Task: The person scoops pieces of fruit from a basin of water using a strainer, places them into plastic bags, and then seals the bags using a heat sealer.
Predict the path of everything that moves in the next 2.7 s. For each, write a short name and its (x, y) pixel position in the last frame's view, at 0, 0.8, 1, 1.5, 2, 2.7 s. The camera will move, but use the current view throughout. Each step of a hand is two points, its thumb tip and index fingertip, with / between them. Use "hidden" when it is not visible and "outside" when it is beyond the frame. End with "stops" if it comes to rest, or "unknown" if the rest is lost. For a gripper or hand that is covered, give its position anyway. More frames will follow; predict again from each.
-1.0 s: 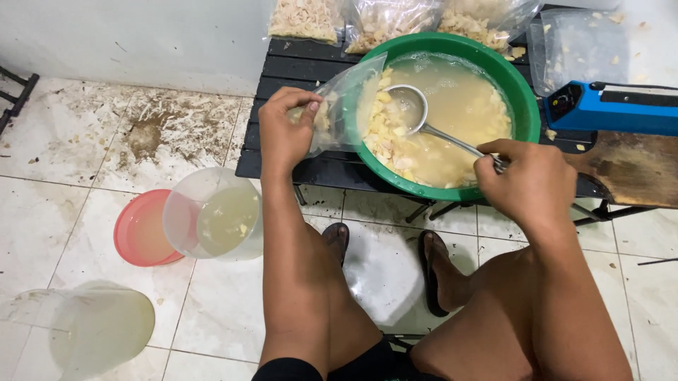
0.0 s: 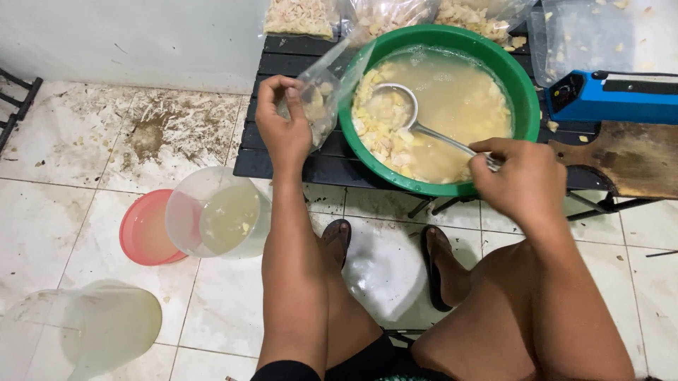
metal strainer ladle: (414, 125) (433, 140) (425, 140) (435, 129) (456, 119) (458, 118)
right hand: (482, 161)/(474, 155) (513, 167)/(504, 158) (505, 170)/(492, 165) (515, 162)/(504, 157) (525, 154)/(518, 148) (528, 154)/(520, 146)

